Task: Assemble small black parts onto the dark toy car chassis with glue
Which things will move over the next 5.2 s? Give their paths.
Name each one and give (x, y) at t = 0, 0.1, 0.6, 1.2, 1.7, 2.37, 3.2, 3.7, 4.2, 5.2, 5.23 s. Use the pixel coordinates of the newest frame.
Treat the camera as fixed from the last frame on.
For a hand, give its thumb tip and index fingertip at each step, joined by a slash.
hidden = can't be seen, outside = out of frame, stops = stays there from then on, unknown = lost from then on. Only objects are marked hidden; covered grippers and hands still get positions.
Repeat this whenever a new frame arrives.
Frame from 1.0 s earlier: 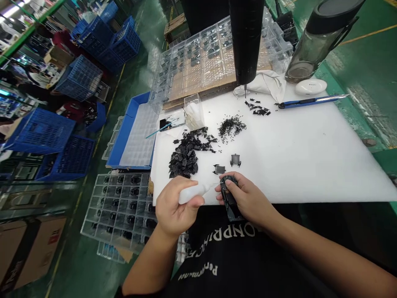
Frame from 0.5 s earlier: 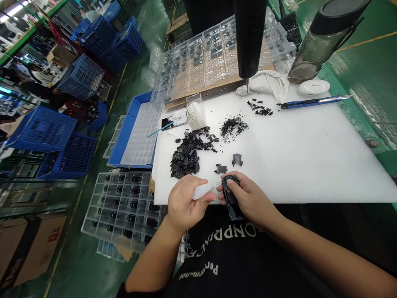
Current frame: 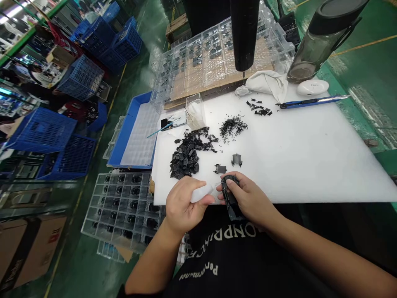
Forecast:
white glue bottle: (201, 193) (202, 193) (175, 194) (166, 138) (180, 110) (198, 165) (192, 170) (195, 171) (194, 168) (157, 102) (159, 101)
thin applicator stick: hidden hidden hidden hidden hidden (220, 166) (216, 174) (218, 175) (216, 174) hidden hidden
left hand: (214, 198)/(207, 184) (214, 199)/(207, 185) (182, 197)/(176, 186) (178, 134)/(172, 135) (188, 107)/(185, 107) (218, 161)/(216, 159) (209, 165)/(208, 163) (213, 167)/(212, 165) (213, 163)/(211, 163) (167, 94)/(168, 98) (169, 93)/(170, 98)

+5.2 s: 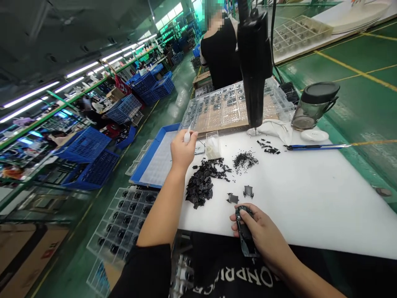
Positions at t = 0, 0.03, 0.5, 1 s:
white glue bottle: (187, 137) (188, 137) (195, 152) (208, 150)
left hand: (195, 133)/(195, 136) (196, 132)/(196, 135) (201, 149)/(201, 148) (229, 155)/(226, 158)

